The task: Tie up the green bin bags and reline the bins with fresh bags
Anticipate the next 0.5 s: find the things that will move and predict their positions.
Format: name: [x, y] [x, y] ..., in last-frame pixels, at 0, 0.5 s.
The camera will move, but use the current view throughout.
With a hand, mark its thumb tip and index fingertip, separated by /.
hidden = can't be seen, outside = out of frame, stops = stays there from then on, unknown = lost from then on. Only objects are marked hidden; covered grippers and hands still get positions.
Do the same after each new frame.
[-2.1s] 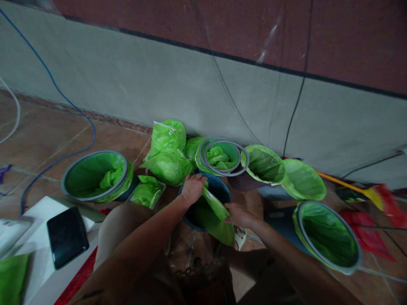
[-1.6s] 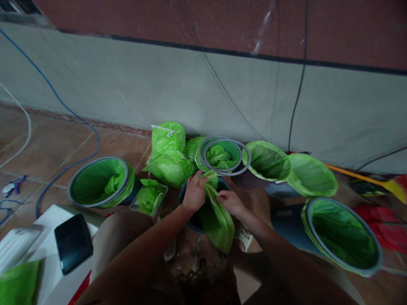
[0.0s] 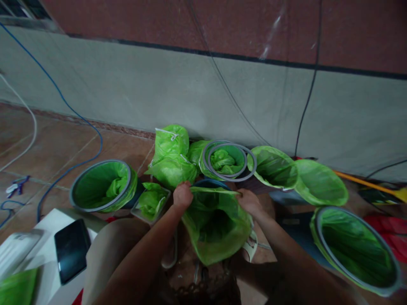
left hand: [187, 191]/[190, 187] [199, 186]/[199, 183]
right hand: [236, 195]/[234, 196] [231, 190]/[230, 188]

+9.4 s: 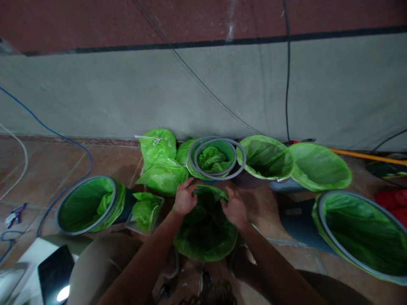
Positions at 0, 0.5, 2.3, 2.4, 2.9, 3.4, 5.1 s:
left hand: [193, 193]/[197, 189] [196, 186]/[197, 187] [195, 180]/[194, 186] [194, 177]/[193, 184] [203, 185]/[203, 186] [196, 191]/[197, 186] [196, 180]/[196, 185]
right hand: [223, 200]/[225, 189] [220, 193]/[215, 193] [234, 195]/[237, 191] [234, 191]/[234, 189] [221, 190]/[220, 191] [224, 198]/[222, 193] [226, 187]/[224, 185]

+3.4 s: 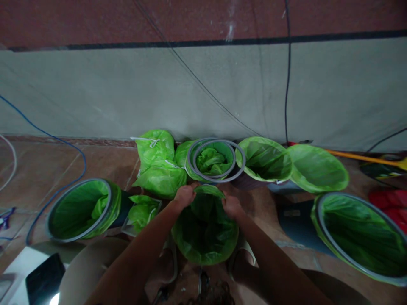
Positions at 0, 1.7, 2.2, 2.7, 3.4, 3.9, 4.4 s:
left hand: [195, 194]/[196, 188] [195, 183]/[194, 188] [192, 196]/[195, 191] [198, 195]/[190, 184] [201, 194]/[204, 186] [184, 185]/[184, 182] [193, 195]/[192, 188]
right hand: [223, 201]/[222, 195] [226, 190]/[224, 188] [223, 199]/[221, 192] [219, 194]/[220, 187] [216, 193]/[214, 188] [228, 209]/[232, 205] [221, 196]/[225, 192]

